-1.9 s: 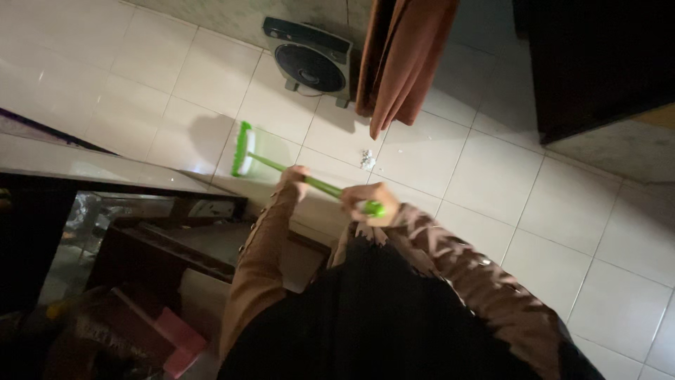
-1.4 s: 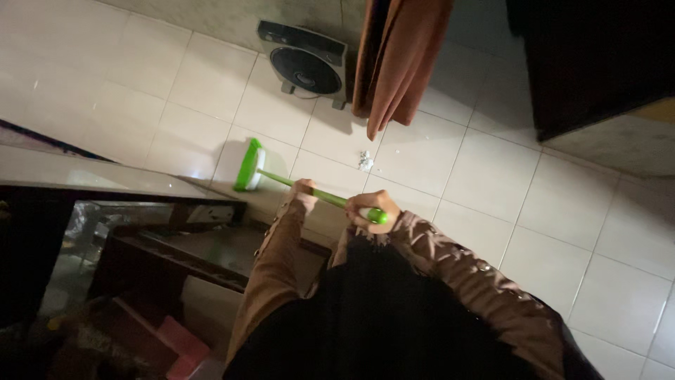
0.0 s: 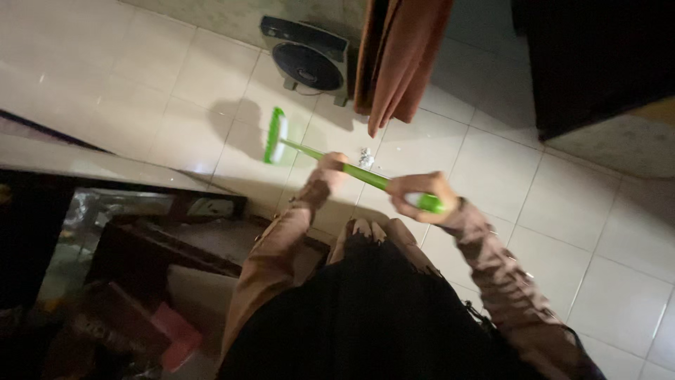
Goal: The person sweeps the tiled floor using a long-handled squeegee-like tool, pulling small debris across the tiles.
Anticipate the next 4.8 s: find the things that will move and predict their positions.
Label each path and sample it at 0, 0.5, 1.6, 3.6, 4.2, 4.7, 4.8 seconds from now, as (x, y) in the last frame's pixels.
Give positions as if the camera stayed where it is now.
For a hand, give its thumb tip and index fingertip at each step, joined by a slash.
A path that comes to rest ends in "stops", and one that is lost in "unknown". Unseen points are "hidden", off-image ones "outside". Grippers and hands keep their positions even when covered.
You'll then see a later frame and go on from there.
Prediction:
green long-handled broom: (349, 170) (381, 170) (440, 158) (371, 143) (352, 137) (451, 171) (476, 179)
left hand: (349, 161)/(344, 166) (372, 156)/(364, 162) (434, 156)/(426, 163) (367, 141)/(362, 149) (348, 139)/(342, 145) (452, 172)/(442, 180) (476, 179)/(466, 189)
right hand: (398, 206)/(394, 199) (428, 198)/(425, 196) (522, 198)/(517, 196) (426, 160)/(422, 158) (383, 151)/(381, 148) (503, 181)/(503, 183) (531, 188)/(533, 189)

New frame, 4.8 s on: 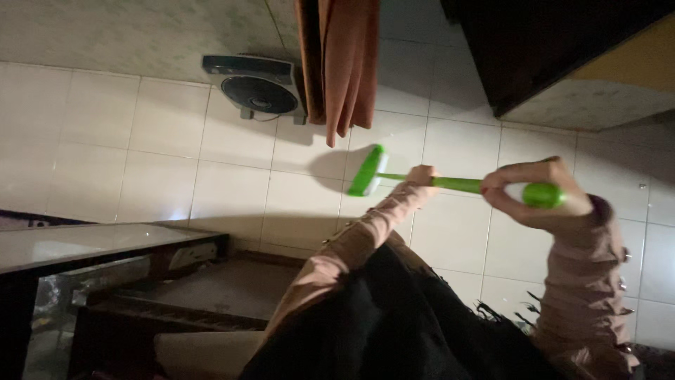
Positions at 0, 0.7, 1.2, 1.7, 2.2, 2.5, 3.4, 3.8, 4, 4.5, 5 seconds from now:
green long-handled broom: (438, 182) (463, 190) (357, 173) (337, 174) (368, 175) (423, 180) (441, 195) (338, 179) (336, 177) (390, 181) (498, 196)
left hand: (441, 177)/(434, 188) (460, 191)/(453, 199) (354, 173)/(349, 179) (335, 173)/(331, 175) (366, 171)/(361, 180) (419, 183)/(409, 186) (434, 193)/(431, 199) (336, 173)/(332, 178) (336, 175)/(330, 182) (383, 177)/(377, 180) (487, 188)/(477, 199)
right hand: (484, 190)/(485, 190) (588, 221)/(573, 224) (416, 187)/(413, 186) (380, 189)/(380, 189) (420, 192)/(419, 191) (489, 194)/(492, 181) (546, 223)/(539, 221) (392, 199)/(393, 203) (382, 199)/(383, 203) (446, 199)/(442, 196) (585, 215)/(592, 219)

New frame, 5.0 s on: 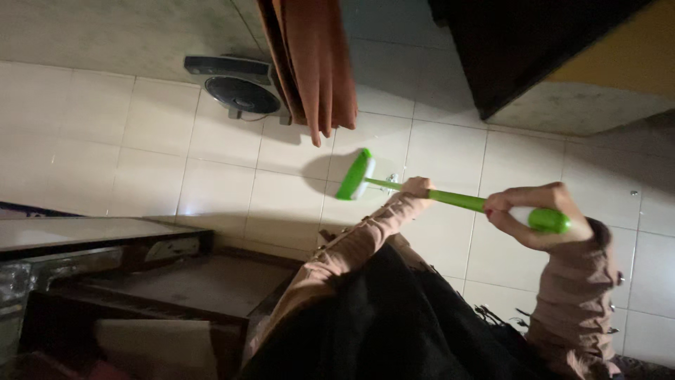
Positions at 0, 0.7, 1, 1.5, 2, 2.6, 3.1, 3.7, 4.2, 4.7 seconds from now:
green long-handled broom: (433, 194) (428, 154) (409, 159) (438, 183) (462, 223) (388, 200) (315, 180) (398, 190) (450, 203) (341, 193)
left hand: (437, 188)/(428, 199) (428, 151)/(418, 156) (408, 149)/(401, 157) (441, 180)/(430, 180) (459, 217)/(447, 220) (384, 198)/(379, 203) (315, 170)/(312, 180) (400, 183)/(393, 191) (455, 199)/(448, 207) (344, 188)/(340, 191)
right hand: (489, 212)/(495, 216) (486, 181)/(483, 182) (440, 182)/(439, 181) (477, 209)/(476, 210) (519, 249)/(520, 254) (482, 199)/(497, 198) (347, 198)/(345, 196) (449, 207)/(443, 203) (511, 237)/(507, 235) (416, 218)/(408, 214)

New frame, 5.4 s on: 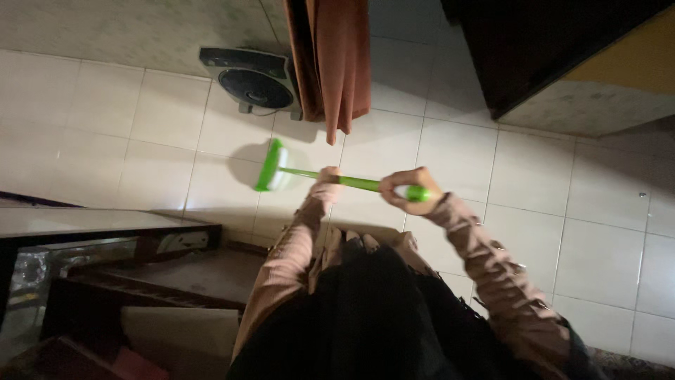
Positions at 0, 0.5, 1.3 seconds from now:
green long-handled broom: (343, 179) (444, 193) (335, 179)
left hand: (340, 174)/(338, 181) (447, 189)/(438, 201) (336, 177)/(332, 179)
right hand: (388, 194)/(384, 193) (513, 212)/(505, 198) (399, 203)/(393, 203)

